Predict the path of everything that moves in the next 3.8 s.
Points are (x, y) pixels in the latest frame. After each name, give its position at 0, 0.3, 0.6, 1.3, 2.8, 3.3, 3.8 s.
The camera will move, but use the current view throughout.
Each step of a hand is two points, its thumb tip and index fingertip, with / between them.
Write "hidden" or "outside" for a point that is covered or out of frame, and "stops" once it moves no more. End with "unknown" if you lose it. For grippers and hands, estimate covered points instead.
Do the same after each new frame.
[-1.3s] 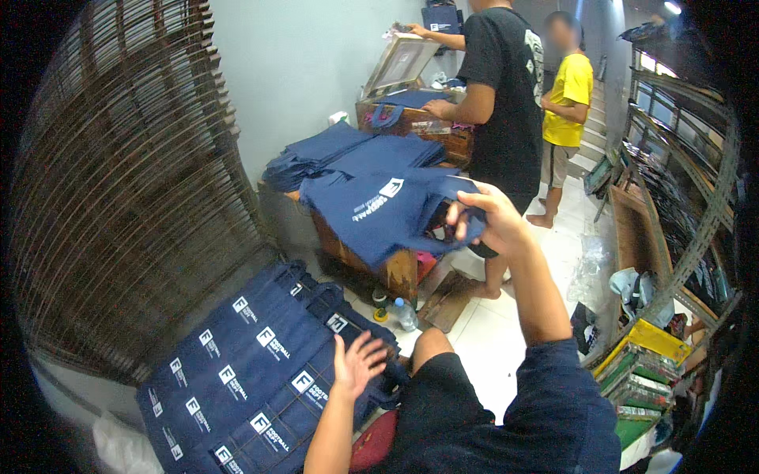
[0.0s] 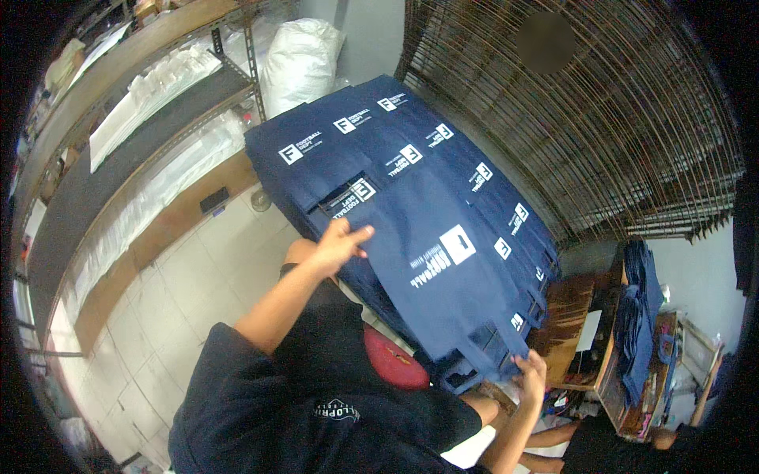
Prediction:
navy tote bag with white logo: (429, 270) (377, 207) (357, 211) (353, 208) stops
left hand: (372, 229)/(376, 223) (318, 182)/(318, 177) (303, 188)/(291, 175) (296, 192)/(281, 176) (287, 185)/(272, 171) (286, 185)/(262, 165) (395, 388)/(407, 374)
right hand: (516, 359)/(518, 354) (473, 278)/(476, 276) (449, 265)/(453, 263) (450, 261)/(457, 259) (432, 271)/(440, 267) (442, 276)/(452, 274) (409, 371)/(414, 368)

